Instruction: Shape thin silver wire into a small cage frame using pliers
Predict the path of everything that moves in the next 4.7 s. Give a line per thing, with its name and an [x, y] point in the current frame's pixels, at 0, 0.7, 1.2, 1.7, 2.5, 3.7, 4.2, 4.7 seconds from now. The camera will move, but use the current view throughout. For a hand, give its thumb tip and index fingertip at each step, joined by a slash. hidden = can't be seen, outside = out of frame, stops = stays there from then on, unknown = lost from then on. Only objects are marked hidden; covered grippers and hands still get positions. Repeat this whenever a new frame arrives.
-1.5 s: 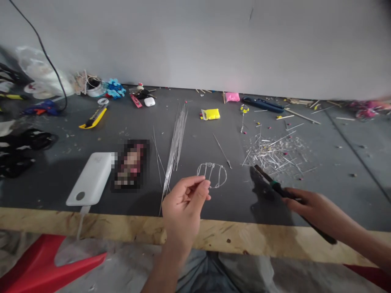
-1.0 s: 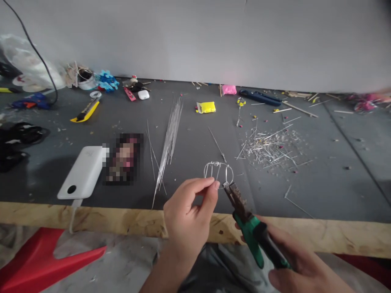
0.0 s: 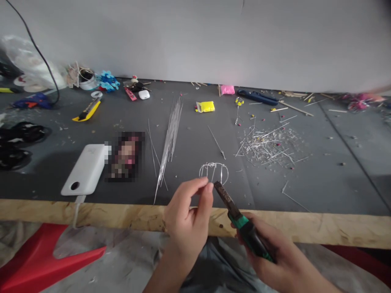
small silver wire cage frame: [214, 173] [200, 170] [210, 175] [221, 165] [203, 170] [233, 194] [228, 187] [225, 185]
green-handled pliers: [241, 222] [225, 203] [230, 205] [238, 199] [229, 206] [259, 169] stops
left hand: [207, 191]/[202, 178] [248, 216]/[236, 194] [250, 217]/[238, 205] [261, 213]/[242, 192] [200, 169]/[202, 168] [224, 191]/[231, 194] [224, 186]/[225, 180] [222, 183]/[224, 181]
right hand: [253, 258]/[242, 249] [234, 227]/[227, 213] [234, 228]/[221, 202] [232, 223]/[224, 198] [238, 228]/[234, 227] [247, 181]/[237, 190] [231, 188]/[230, 191] [228, 184]/[225, 190]

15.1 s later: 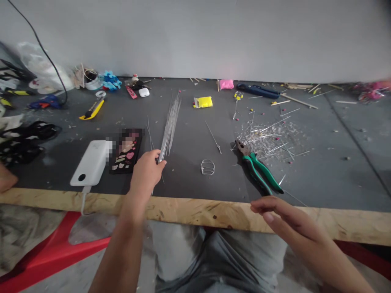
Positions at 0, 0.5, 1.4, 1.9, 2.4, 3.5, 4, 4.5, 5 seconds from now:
thin silver working wire: hidden hidden hidden hidden [156, 170] [264, 193] [238, 175] [223, 156] [221, 156]
left hand: [163, 160]/[161, 152] [158, 156]/[154, 151] [150, 157]/[150, 149] [162, 159]/[161, 163] [158, 160]/[157, 167] [216, 206]/[219, 212] [193, 186]/[196, 184] [178, 180]/[183, 178] [168, 186]/[174, 183]
right hand: [263, 213]/[252, 208] [264, 213]/[253, 210] [255, 207]/[245, 205] [257, 209]/[246, 208] [258, 211]/[247, 211] [280, 187]/[281, 191] [261, 181]/[265, 174] [260, 180]/[257, 168] [263, 169]/[259, 169]

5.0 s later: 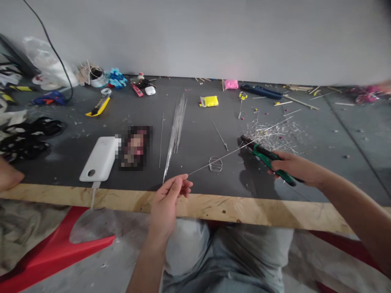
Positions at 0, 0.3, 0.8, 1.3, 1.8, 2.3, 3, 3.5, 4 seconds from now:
green-handled pliers: [266, 157] [262, 189] [245, 195] [241, 195] [233, 197] [233, 204] [232, 203] [234, 202] [236, 200]
thin silver working wire: [232, 151] [231, 149] [235, 166] [234, 168] [228, 170] [229, 179] stops
left hand: [182, 179]/[186, 177] [181, 178]/[185, 175] [196, 183]/[202, 180] [193, 179]/[197, 177] [212, 179]/[214, 176] [208, 184]/[210, 183] [211, 185]/[214, 186] stops
right hand: [270, 165]/[266, 165] [275, 208]/[258, 194] [260, 229]/[242, 206] [255, 226]/[240, 214] [249, 234]/[233, 219] [247, 238]/[227, 216] [241, 233]/[226, 217] [237, 223]/[226, 209] [239, 226]/[229, 212]

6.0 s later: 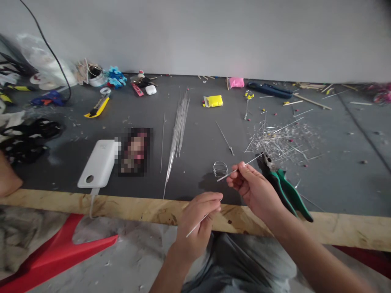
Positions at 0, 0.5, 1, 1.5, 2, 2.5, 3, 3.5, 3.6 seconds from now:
small silver wire cage frame: [221, 169] [221, 169] [221, 169] [222, 170] [221, 169] [219, 167] [225, 161] [252, 97] [252, 92]
green-handled pliers: [281, 182] [281, 182] [281, 182] [281, 181] [278, 181] [290, 152] [288, 139] hidden hidden
thin silver working wire: [239, 168] [191, 138] [191, 138] [191, 138] [191, 138] [191, 138] [191, 138] [191, 138] hidden
short cut piece of silver wire: [197, 225] [200, 191] [227, 171] hidden hidden hidden hidden hidden hidden
left hand: [216, 212]/[224, 208] [212, 204]/[215, 202] [225, 184]/[227, 187] [223, 177]/[223, 160] [223, 177]/[223, 161] [219, 173]/[220, 161] [221, 159]/[220, 157] [251, 100]/[253, 87] [252, 95]/[254, 85]
right hand: [240, 163]/[235, 170] [194, 166]/[192, 171] [228, 166]/[223, 171] [277, 186]/[296, 186] [276, 193]/[298, 191] [286, 160]/[304, 158] [272, 144]/[262, 150] [254, 105]/[258, 112] [254, 100]/[258, 108]

